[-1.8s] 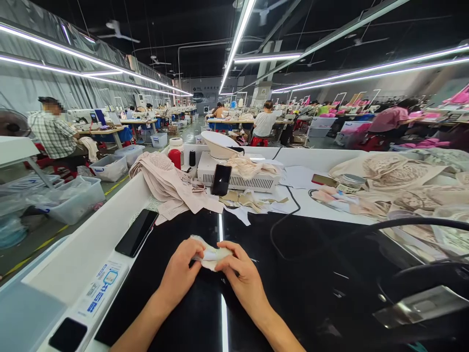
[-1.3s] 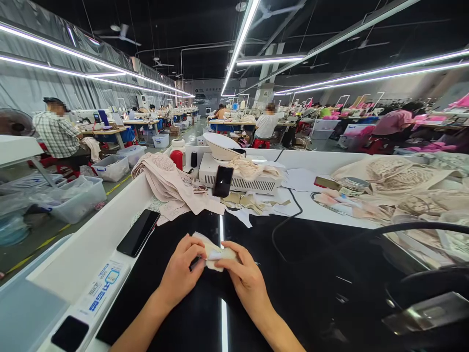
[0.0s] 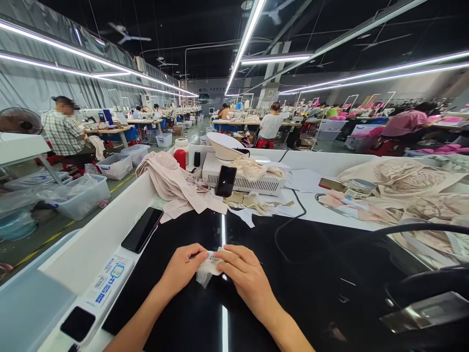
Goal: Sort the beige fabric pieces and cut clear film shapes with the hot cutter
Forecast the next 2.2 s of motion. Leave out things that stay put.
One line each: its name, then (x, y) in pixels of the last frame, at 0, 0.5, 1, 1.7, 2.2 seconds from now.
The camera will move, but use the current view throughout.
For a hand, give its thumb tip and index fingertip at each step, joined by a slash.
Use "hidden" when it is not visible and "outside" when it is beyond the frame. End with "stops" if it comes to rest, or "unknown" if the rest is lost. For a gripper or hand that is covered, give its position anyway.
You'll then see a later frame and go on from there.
right hand: (224, 265)/(217, 270) (218, 266)/(213, 273) (220, 267)/(214, 274) (221, 259)/(216, 251) (221, 258)/(215, 252)

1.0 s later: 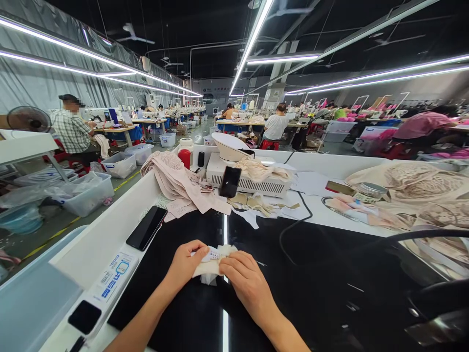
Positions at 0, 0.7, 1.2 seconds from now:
left hand: (208, 247)/(207, 256) (214, 256)/(215, 266) (212, 255)/(212, 263)
right hand: (224, 268)/(218, 274) (225, 259)/(220, 252) (226, 259)/(219, 252)

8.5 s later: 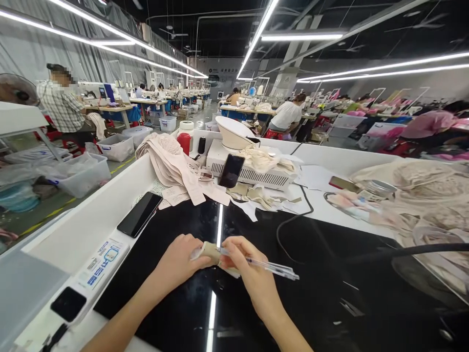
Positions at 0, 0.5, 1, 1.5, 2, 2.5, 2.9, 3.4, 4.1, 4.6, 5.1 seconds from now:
clear plastic pen: (260, 264) (257, 270) (250, 276) (247, 278) (241, 283) (243, 284) (245, 283) (262, 275) (247, 273) (244, 277) (240, 259)
left hand: (208, 257)/(202, 258) (202, 253)/(203, 259) (200, 250)/(195, 261) (200, 249)/(194, 260) (200, 249)/(195, 261) (200, 249)/(194, 261) (199, 250)/(191, 260) (200, 250)/(205, 259) (204, 253)/(209, 252) (204, 251)/(205, 253) (202, 251)/(206, 254)
right hand: (225, 241)/(222, 249) (221, 246)/(226, 261) (213, 253)/(219, 266) (210, 256)/(215, 268) (207, 255)/(212, 267) (209, 257)/(216, 271) (210, 255)/(215, 267) (230, 242)/(228, 247) (221, 247)/(224, 254) (217, 248)/(219, 253) (243, 242)/(240, 225)

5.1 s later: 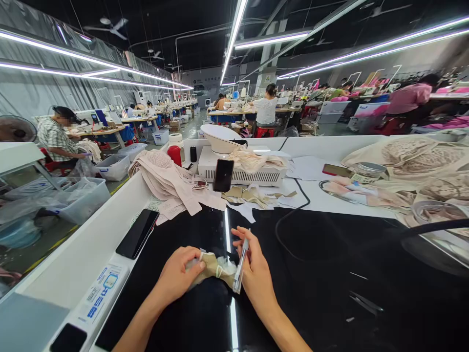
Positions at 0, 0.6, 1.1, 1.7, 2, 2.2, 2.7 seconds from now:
clear plastic pen: (240, 265) (253, 240) (245, 243) stops
right hand: (241, 247)/(236, 229) (254, 238)/(249, 225) (246, 242)/(235, 230) stops

